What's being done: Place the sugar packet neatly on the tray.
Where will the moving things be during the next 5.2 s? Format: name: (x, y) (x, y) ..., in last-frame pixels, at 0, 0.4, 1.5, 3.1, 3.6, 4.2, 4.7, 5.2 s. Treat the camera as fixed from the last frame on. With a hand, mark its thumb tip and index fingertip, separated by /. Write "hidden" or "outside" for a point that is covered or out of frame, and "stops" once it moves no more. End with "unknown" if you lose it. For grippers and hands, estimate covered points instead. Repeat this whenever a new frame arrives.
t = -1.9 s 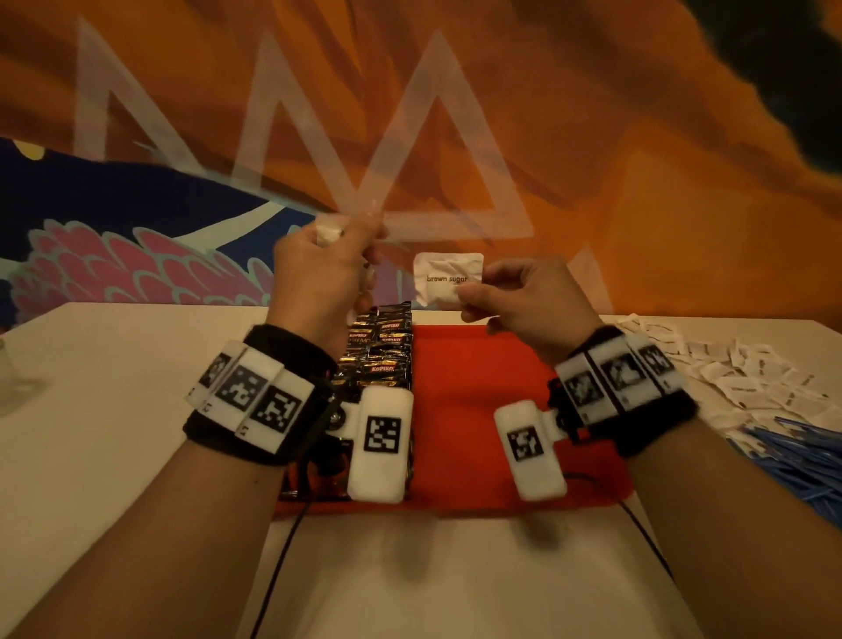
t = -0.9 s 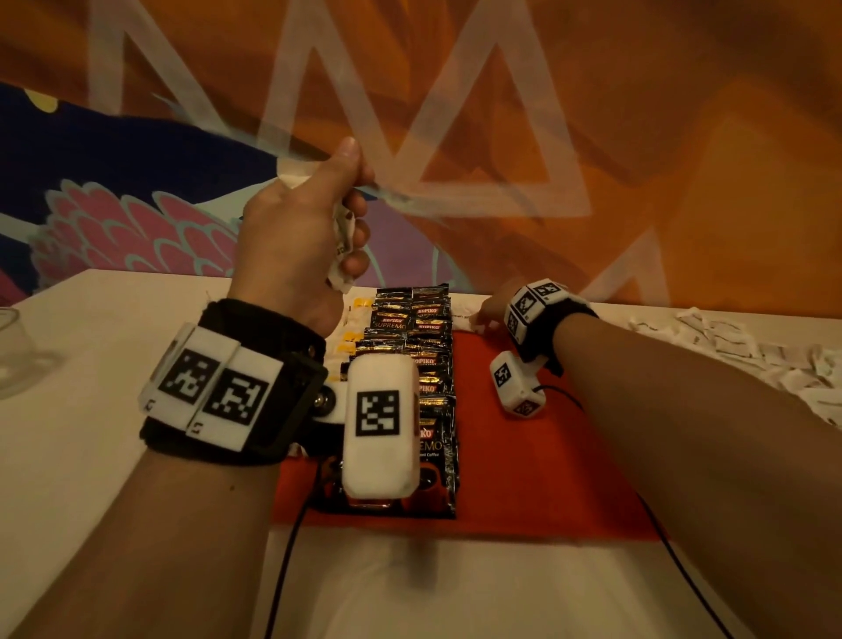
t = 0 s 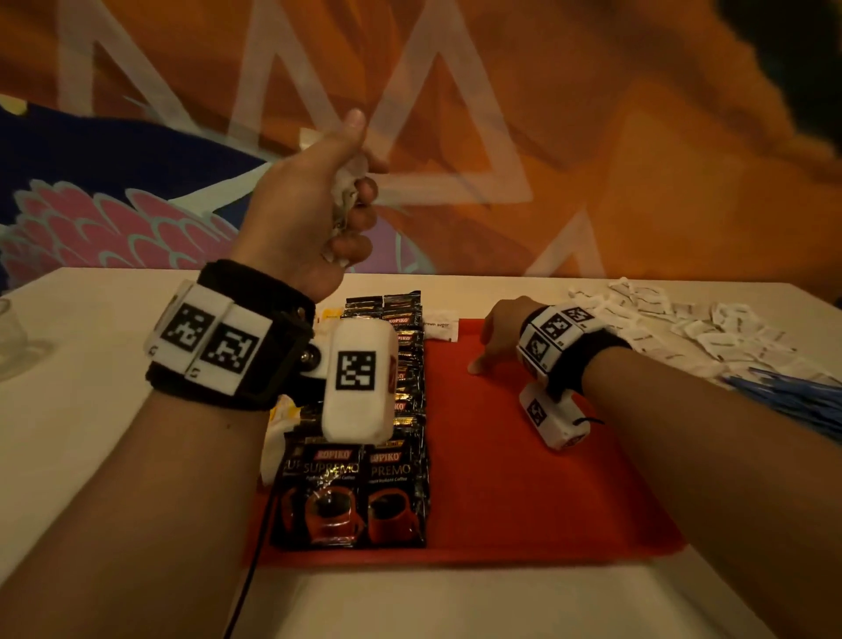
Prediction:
white sugar packet: hidden hidden (508, 201) (473, 326) (481, 325) stops
white sugar packet: hidden hidden hidden hidden hidden (435, 255) (448, 209) (460, 203)
handful of white sugar packets: (342, 188) (411, 205) (430, 239) (362, 191) (396, 231) (416, 261) (390, 230) (397, 220)
left hand: (359, 119)/(381, 165) (429, 177)/(430, 201) (474, 226)/(470, 228) (392, 151)/(395, 170) (389, 168)/(414, 206) (437, 185)/(442, 217) (439, 190)/(437, 195) (445, 207)/(448, 208)
right hand: (464, 370)/(493, 339) (475, 227)/(478, 221) (492, 218)/(498, 201) (477, 329)/(491, 333) (462, 287)/(478, 292) (445, 238)/(449, 240) (441, 254)/(444, 225) (473, 216)/(488, 207)

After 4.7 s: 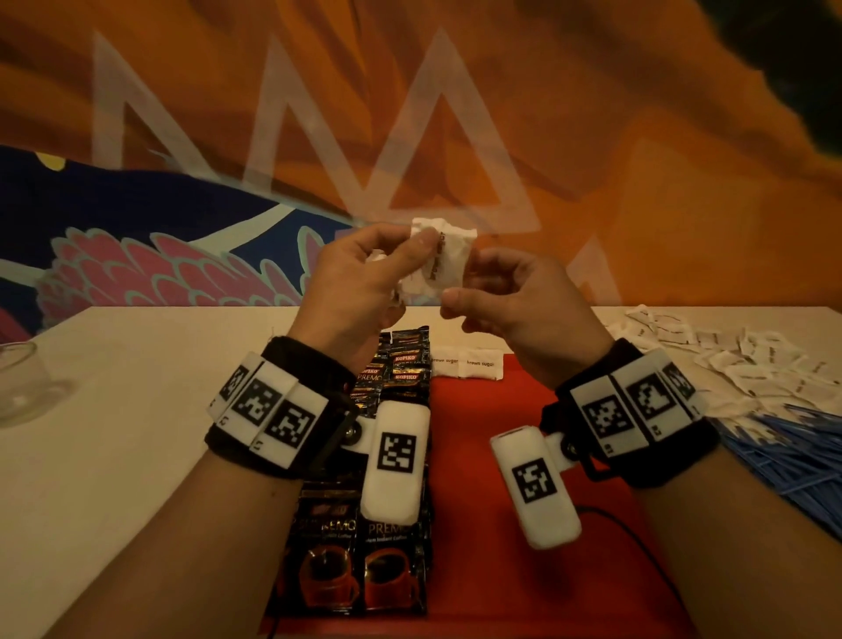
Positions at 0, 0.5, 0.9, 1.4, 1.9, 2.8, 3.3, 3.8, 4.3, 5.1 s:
white sugar packet: (443, 254) (456, 247) (457, 256) (460, 354) (451, 364) stops
white sugar packet: hidden hidden hidden hidden hidden hidden hidden (444, 273) (453, 277) (474, 344)
handful of white sugar packets: (385, 277) (394, 265) (394, 268) (373, 276) (368, 269) (396, 289) (417, 284) (392, 273) (400, 275) hidden
left hand: (433, 236)/(432, 240) (441, 251)/(445, 251) (443, 247)/(450, 254) (376, 211)/(394, 233) (368, 204)/(388, 224) (364, 198)/(415, 253) (466, 284)/(458, 277) (437, 278)/(434, 268) (457, 281)/(443, 271) (392, 232)/(402, 244)
right hand: (438, 298)/(441, 268) (471, 258)/(485, 250) (462, 264)/(464, 265) (467, 352)/(481, 357) (451, 365)/(470, 370) (445, 264)/(452, 280) (447, 311)/(440, 305) (462, 276)/(473, 272) (475, 259)/(474, 235) (479, 339)/(488, 333)

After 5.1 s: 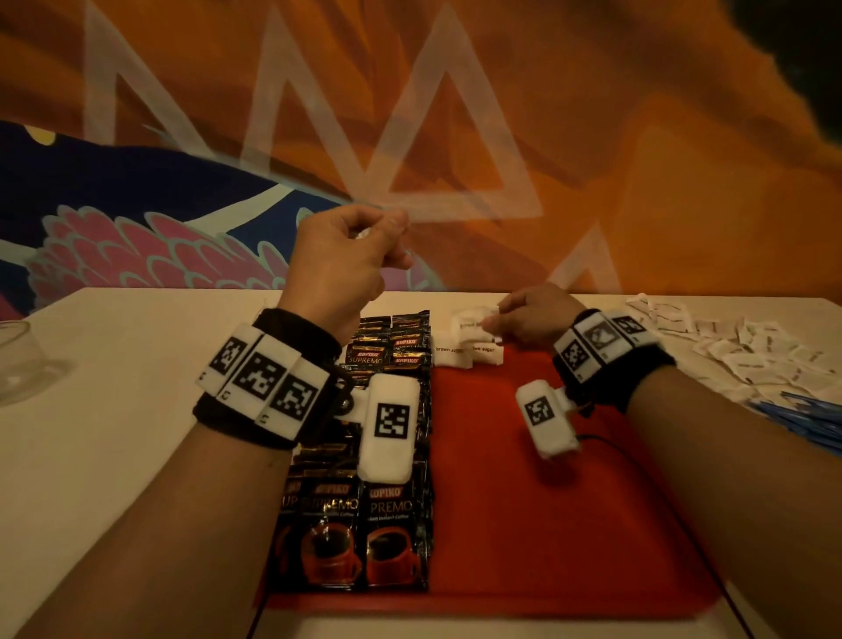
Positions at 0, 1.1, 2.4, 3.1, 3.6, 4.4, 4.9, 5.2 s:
white sugar packet: (475, 328) (477, 356) (491, 353) stops
white sugar packet: hidden hidden (450, 258) (469, 257) (461, 290) (450, 354) stops
left hand: (397, 210)/(406, 223) (395, 208)/(408, 229) (437, 233)/(435, 226) (457, 255)/(460, 238) (428, 252)/(439, 224) (383, 205)/(395, 184) (392, 208)/(404, 187) (419, 207)/(433, 194)
right hand: (481, 324)/(489, 317) (475, 364)/(464, 353) (452, 281)/(468, 256) (504, 220)/(492, 242) (468, 300)/(476, 294) (450, 350)/(475, 345) (459, 359)/(448, 351) (550, 313)/(546, 306)

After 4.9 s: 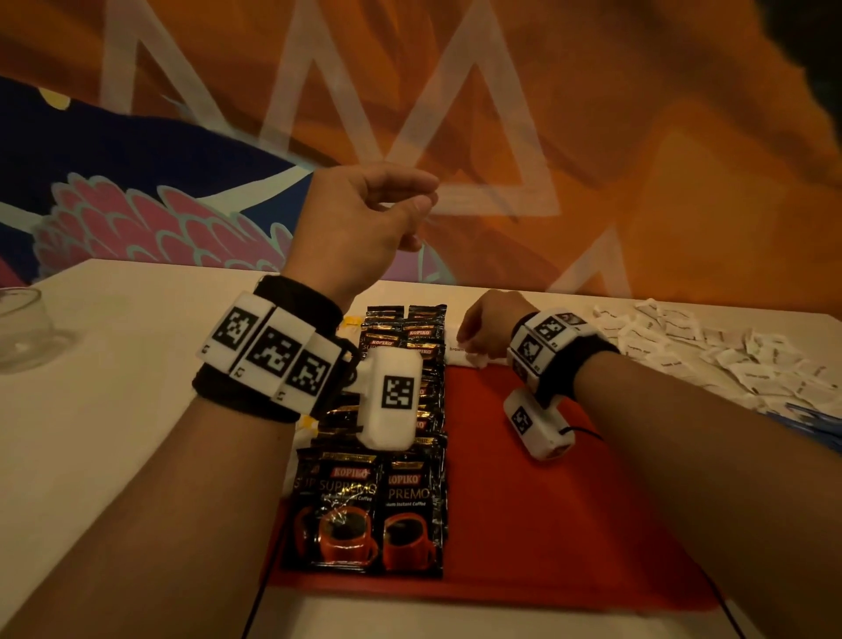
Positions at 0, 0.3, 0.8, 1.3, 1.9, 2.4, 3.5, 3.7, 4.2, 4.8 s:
white sugar packet: hidden hidden hidden hidden hidden hidden (491, 227) (519, 218) (505, 197) (508, 225)
handful of white sugar packets: hidden hidden (644, 353) (645, 354) (591, 286) (435, 229) (414, 242) (394, 231) (420, 208) (408, 208)
left hand: (426, 196)/(440, 176) (454, 196)/(470, 185) (470, 208)/(483, 195) (469, 210)/(481, 201) (476, 237)/(482, 238) (463, 192)/(490, 201) (441, 233)/(446, 197) (416, 255)/(430, 219) (475, 201)/(476, 215) (454, 187)/(458, 215)
right hand: (471, 353)/(461, 344) (565, 312)/(561, 305) (636, 384)/(633, 350) (625, 380)/(622, 345) (563, 298)/(582, 289) (438, 258)/(434, 171) (499, 225)/(497, 232) (520, 206)/(526, 216) (498, 205)/(505, 211) (500, 238)/(505, 238)

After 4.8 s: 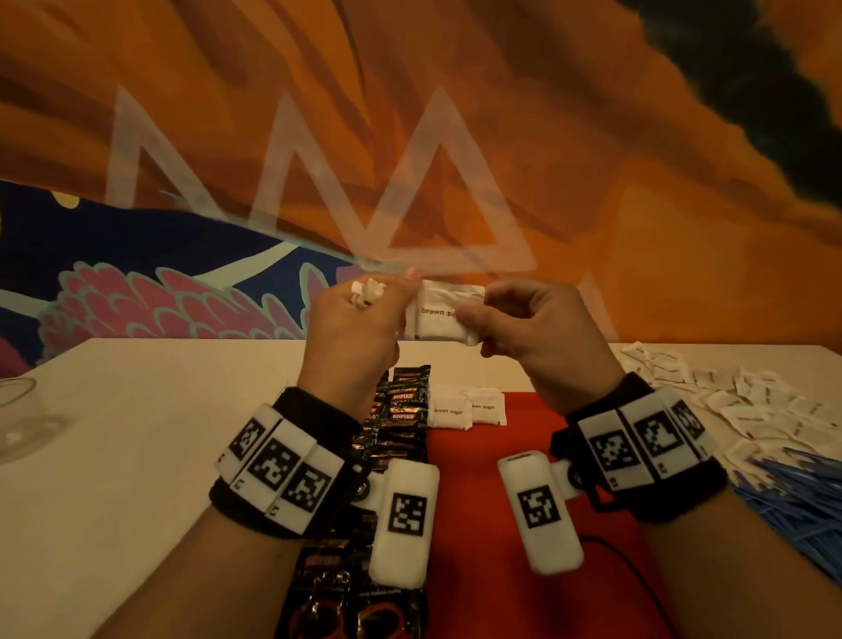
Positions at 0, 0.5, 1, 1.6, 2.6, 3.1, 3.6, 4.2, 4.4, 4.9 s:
white sugar packet: (450, 312) (484, 404) (488, 411) stops
white sugar packet: hidden hidden hidden hidden (464, 332) (460, 312) (471, 312) (461, 348) (457, 396) (448, 412)
handful of white sugar packets: (368, 292) (341, 270) (340, 271) (373, 294) (416, 323) (394, 304) (396, 308) (370, 290) (344, 274) (317, 257)
left hand: (411, 269)/(417, 295) (384, 244)/(400, 264) (385, 246)/(398, 266) (406, 261)/(419, 284) (452, 298)/(465, 324) (443, 312)/(446, 309) (447, 295)/(444, 302) (416, 275)/(402, 284) (389, 260)/(379, 267) (361, 240)/(354, 248)
right hand: (459, 312)/(465, 311) (491, 405)/(500, 396) (486, 409)/(513, 410) (471, 371)/(480, 367) (471, 313)/(473, 320) (483, 305)/(475, 301) (467, 325)/(466, 303) (475, 351)/(489, 343) (471, 396)/(483, 386) (455, 411)/(466, 413)

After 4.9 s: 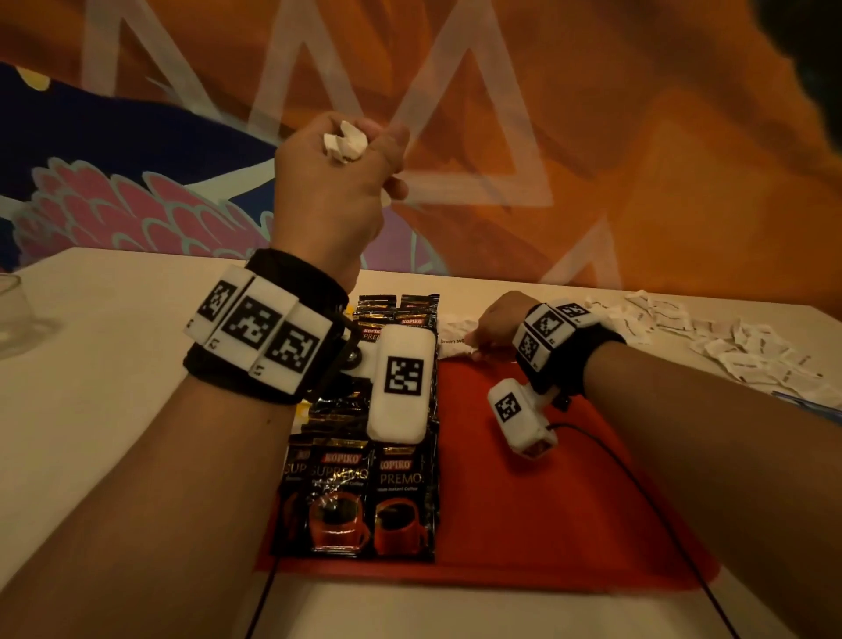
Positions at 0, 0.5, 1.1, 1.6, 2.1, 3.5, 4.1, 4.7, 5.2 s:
white sugar packet: hidden hidden hidden (463, 245) (502, 225) (495, 343) (496, 352) (509, 344) (509, 344)
handful of white sugar packets: (346, 142) (341, 140) (417, 228) (442, 281) (437, 275) (415, 260) (415, 254) (424, 251) hidden
left hand: (396, 127)/(387, 136) (391, 122)/(382, 138) (415, 130)/(448, 206) (451, 162)/(502, 266) (490, 218)/(497, 214) (451, 183)/(450, 195) (438, 176)/(446, 202) (417, 155)/(447, 206) (438, 154)/(456, 224)
right hand: (464, 338)/(474, 341) (462, 342)/(468, 329) (454, 259)/(458, 254) (463, 259)/(462, 246) (500, 236)/(515, 210) (497, 348)/(516, 349) (483, 360)/(471, 347) (454, 245)/(457, 239) (459, 242)/(472, 236)

